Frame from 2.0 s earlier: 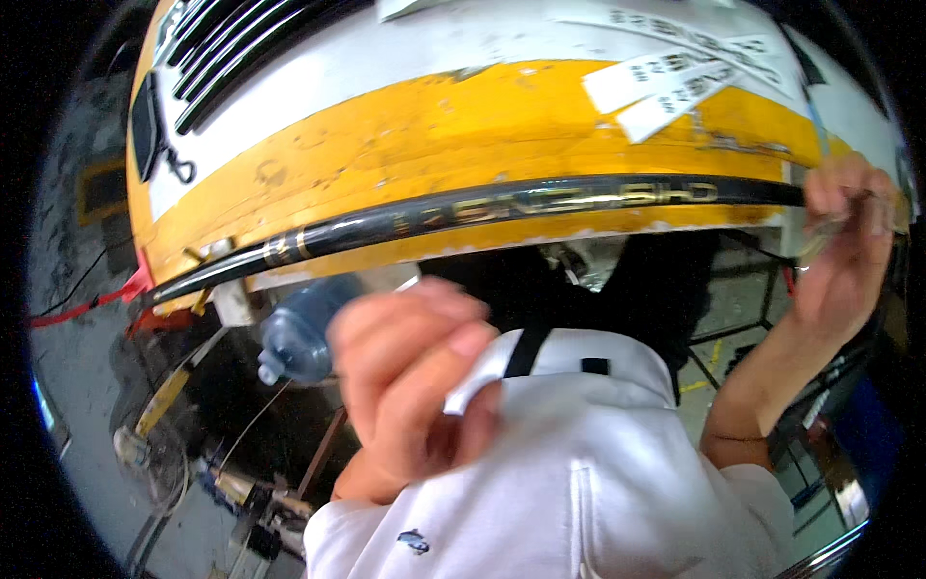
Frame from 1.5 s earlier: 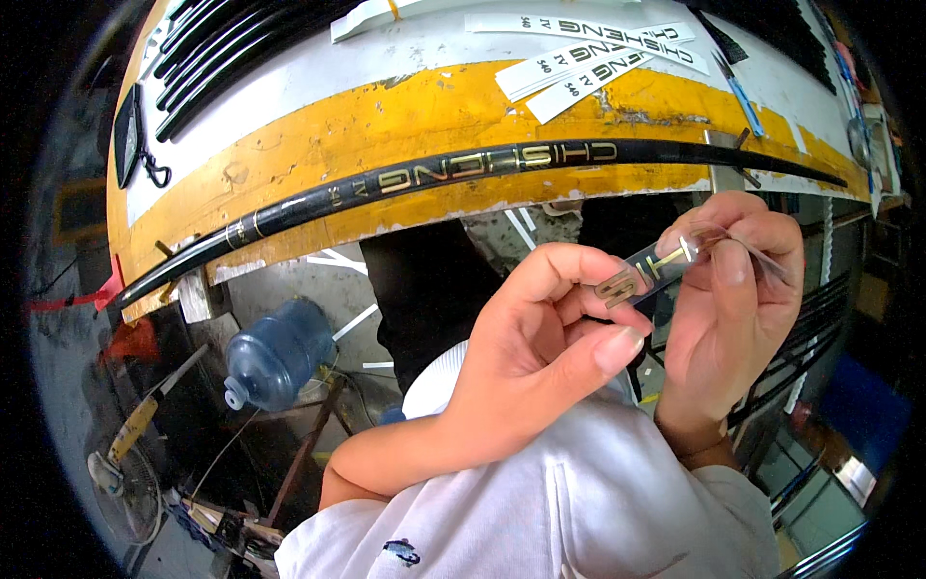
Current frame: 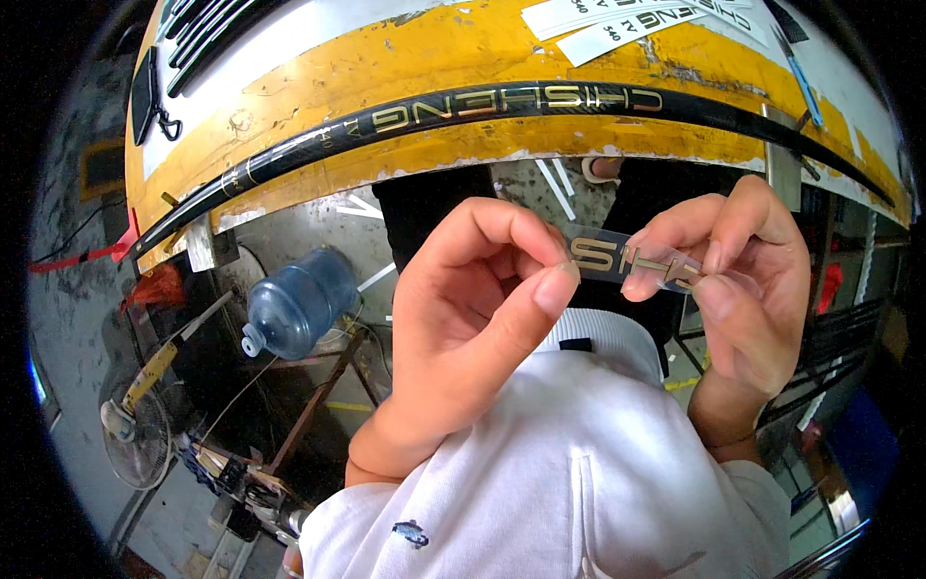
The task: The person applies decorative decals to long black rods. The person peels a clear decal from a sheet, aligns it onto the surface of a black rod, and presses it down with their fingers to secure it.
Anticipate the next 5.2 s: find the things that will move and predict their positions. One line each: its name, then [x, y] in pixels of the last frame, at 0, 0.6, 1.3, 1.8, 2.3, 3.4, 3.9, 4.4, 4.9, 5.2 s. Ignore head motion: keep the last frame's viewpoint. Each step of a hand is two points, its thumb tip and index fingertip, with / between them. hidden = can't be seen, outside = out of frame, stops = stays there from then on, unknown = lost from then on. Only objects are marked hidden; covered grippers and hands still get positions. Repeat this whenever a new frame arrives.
clear decal with gold letters: [634, 262] [635, 163] [597, 113] [596, 112] [595, 114] [587, 121] [593, 120] [600, 121] stops
left hand: [568, 283]/[547, 249] [553, 170]/[535, 184] [538, 112]/[517, 132] [533, 112]/[517, 138] [530, 117]/[516, 142] [529, 147]/[498, 151] [531, 144]/[497, 150] [526, 120]/[504, 142] stops
right hand: [708, 274]/[716, 246] [700, 177]/[728, 133] [665, 139]/[685, 72] [653, 131]/[698, 66] [658, 137]/[699, 68] [646, 143]/[673, 85] [654, 150]/[692, 77] [668, 150]/[717, 81] [681, 147]/[732, 79] [682, 164]/[727, 99]

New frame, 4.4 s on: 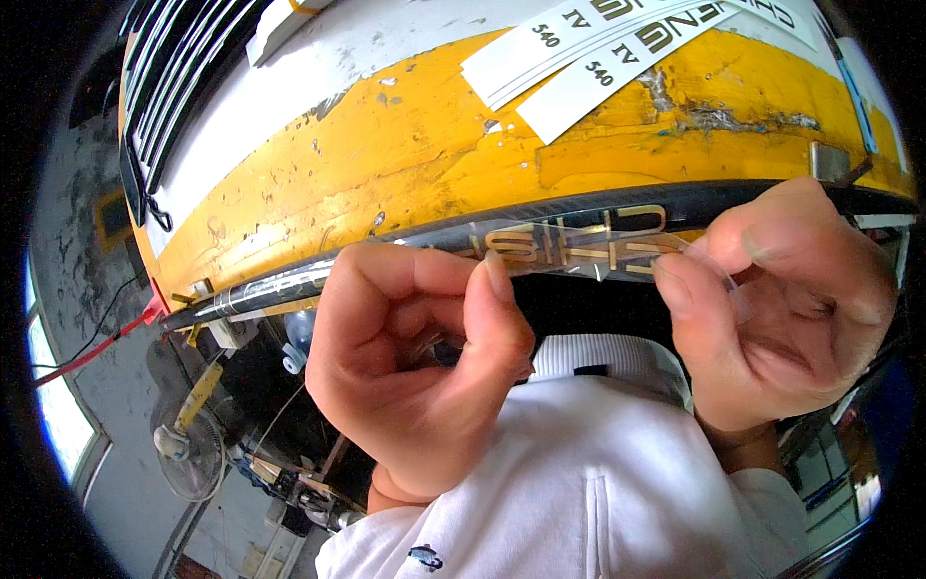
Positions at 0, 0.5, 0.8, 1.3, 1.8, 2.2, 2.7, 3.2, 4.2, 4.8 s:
clear decal with gold letters: [576, 252] [595, 254] [592, 238] [566, 327] [651, 358] [645, 412] [630, 407] [586, 232] [578, 240] [574, 242]
left hand: [483, 248]/[460, 283] [487, 248]/[466, 281] [488, 249]/[467, 283] [486, 262]/[461, 290] [552, 381]/[509, 352] [522, 456]/[543, 358] [539, 439]/[520, 412] [486, 251]/[470, 266] [485, 246]/[456, 272] [488, 245]/[455, 274]
right hand: [677, 249]/[758, 199] [695, 248]/[784, 208] [697, 254]/[768, 213] [615, 431]/[667, 522] [733, 420]/[832, 354] [701, 492]/[808, 465] [711, 413]/[779, 446] [674, 237]/[714, 210] [676, 235]/[735, 180] [666, 234]/[731, 191]

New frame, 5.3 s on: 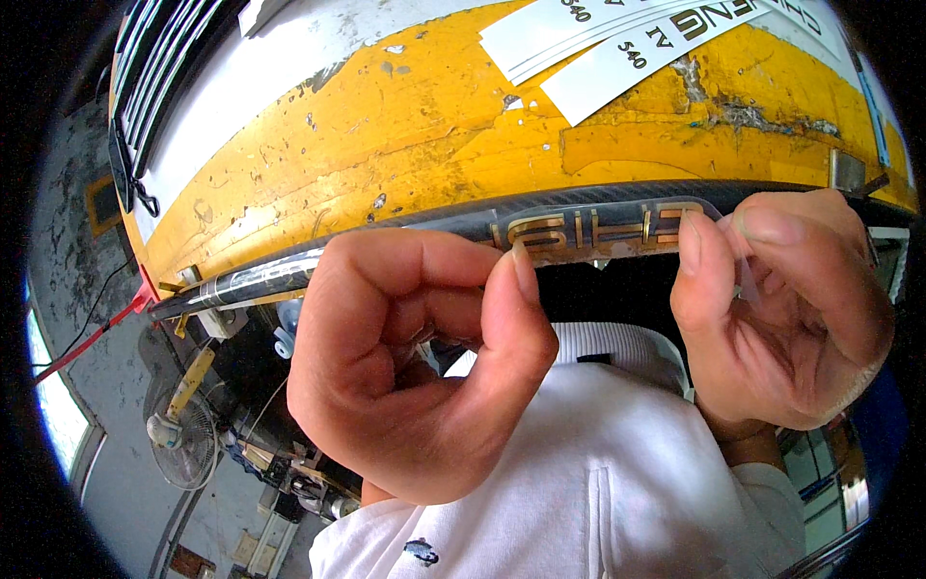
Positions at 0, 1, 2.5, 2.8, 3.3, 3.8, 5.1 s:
black rod with gold lettering: [475, 226] [475, 226] [498, 221] [466, 213] [466, 223] [792, 456] [759, 504]
clear decal with gold letters: [599, 232] [587, 230] [609, 195] [609, 195] [609, 195] [883, 359] [838, 405]
left hand: [506, 230]/[474, 266] [490, 233]/[460, 266] [336, 269]/[331, 230] [317, 265]/[319, 224] [360, 278]/[306, 224] [443, 446]/[410, 403] [573, 487]/[557, 466]
right hand: [697, 227]/[787, 195] [670, 216]/[764, 211] [669, 278]/[711, 175] [590, 280]/[524, 190] [679, 245]/[676, 155] unknown

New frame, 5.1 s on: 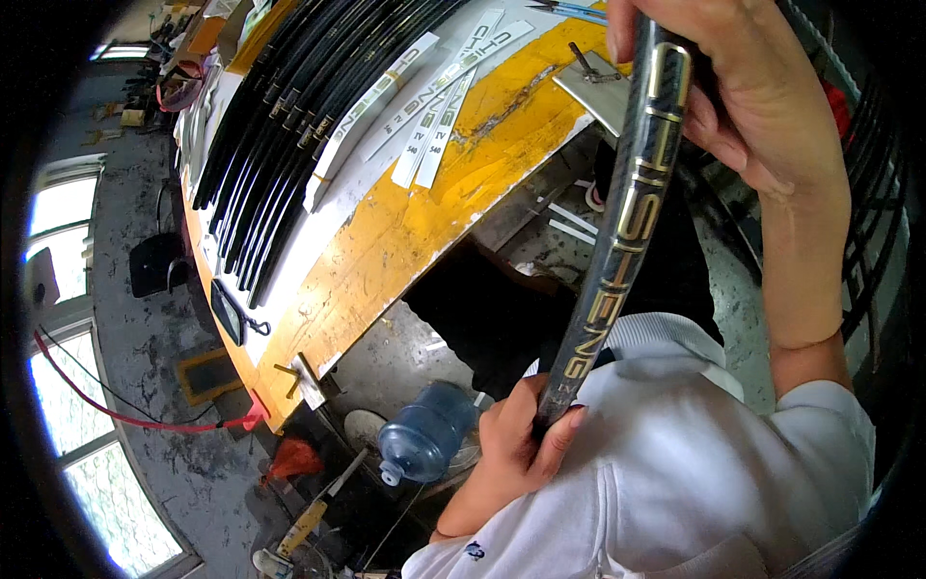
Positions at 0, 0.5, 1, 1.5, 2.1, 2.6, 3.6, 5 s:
black rod with gold lettering: [625, 246] [611, 248] [604, 258] [619, 200] [610, 174] [597, 193] [641, 186] [617, 199]
clear decal with gold letters: [651, 152] [636, 173] [624, 209] [642, 99] [623, 53] [635, 94] [671, 50] [640, 105]
left hand: [581, 408]/[557, 392] [569, 413]/[553, 398] [566, 412]/[554, 408] [570, 407]/[550, 394] [572, 379]/[546, 367] unknown
right hand: outside/[644, 79] outside/[622, 65] outside/[616, 92] outside [547, 242]/[579, 216] outside/[581, 83] [623, 96]/[598, 95] outside

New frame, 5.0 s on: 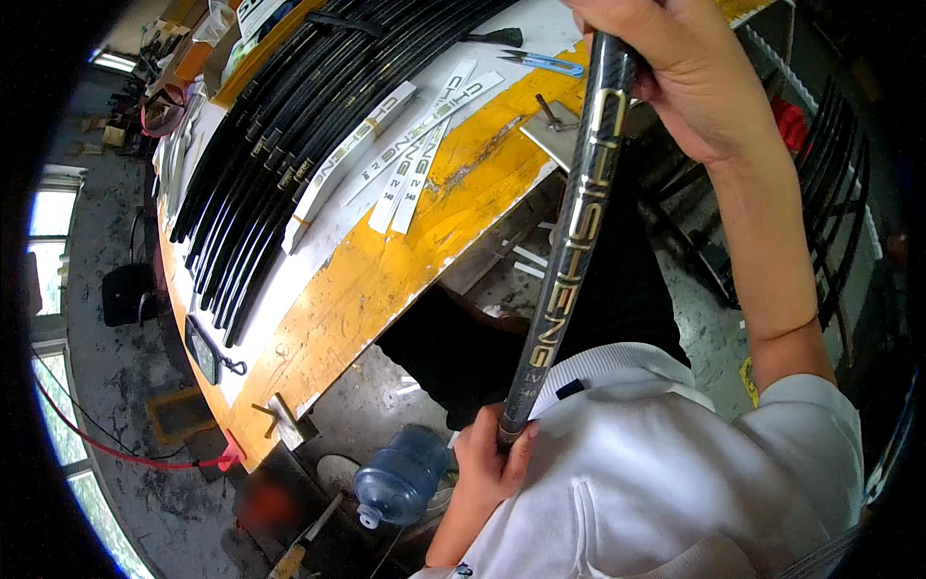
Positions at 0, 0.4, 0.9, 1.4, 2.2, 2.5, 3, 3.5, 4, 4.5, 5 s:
black rod with gold lettering: [579, 239] [588, 250] [553, 260] [591, 210] [657, 238] [663, 209] [587, 130] [609, 123] [694, 136] [820, 219] [803, 197]
clear decal with gold letters: [599, 152] [613, 156] [572, 100] [612, 107] [693, 132] [692, 111] [602, 35] [626, 48] hidden hidden hidden
left hand: [535, 424]/[513, 417] [542, 424]/[520, 420] [543, 403]/[521, 393] [551, 402]/[529, 392] [574, 425]/[551, 414] [580, 408]/[557, 388] [543, 365]/[548, 334] [549, 377]/[552, 337] [582, 403]/[569, 347] [668, 355]/[682, 299] [632, 352]/[638, 320]
right hand: outside/[587, 18] outside/[610, 10] [504, 219]/[542, 200] [555, 63]/[588, 87] outside/[689, 32] [707, 13]/[629, 56] [638, 74]/[524, 131] [577, 277]/[570, 205] [700, 247]/[696, 194] [767, 249]/[778, 236] [781, 206]/[805, 210]

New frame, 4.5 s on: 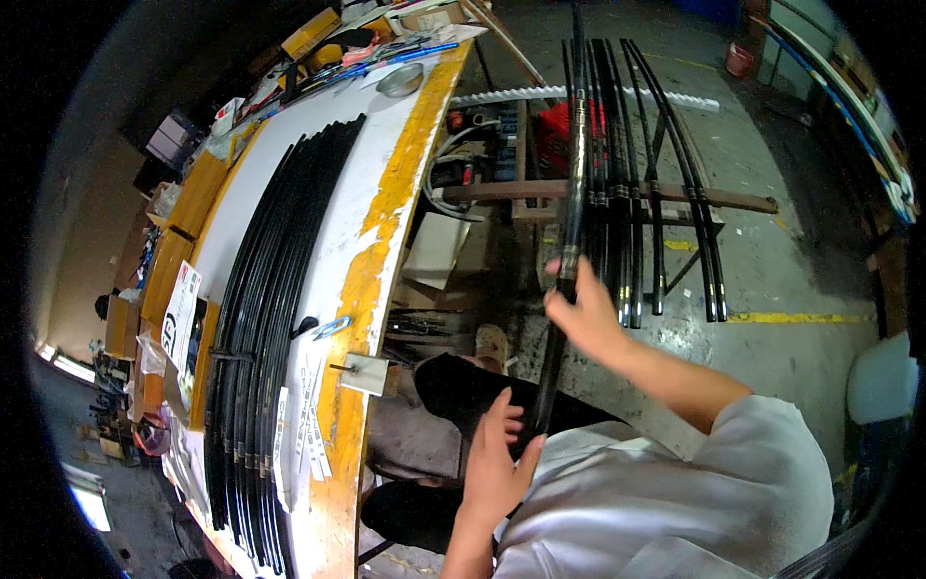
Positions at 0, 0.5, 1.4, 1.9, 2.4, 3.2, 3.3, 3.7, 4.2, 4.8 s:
black rod with gold lettering: [574, 217] [597, 183] hidden hidden hidden hidden hidden hidden hidden hidden
black rod with gold lettering: hidden hidden [287, 402] [287, 402] [285, 414] [359, 494] [361, 499] [356, 501] [354, 523] [355, 533]
left hand: [530, 440]/[504, 401] [503, 457]/[490, 436] outside [333, 551]/[331, 544] [313, 543]/[302, 537] [347, 578]/[322, 569] outside/[324, 576] outside [350, 578]/[324, 573] [349, 576]/[328, 574]
right hand: [547, 299]/[557, 273] [587, 214]/[610, 188] [431, 336]/[423, 332] [301, 344]/[289, 346] [292, 339]/[274, 342] [363, 415]/[336, 418] [360, 426]/[334, 428] [355, 429]/[329, 435] [355, 429]/[335, 435] [360, 422]/[338, 431]

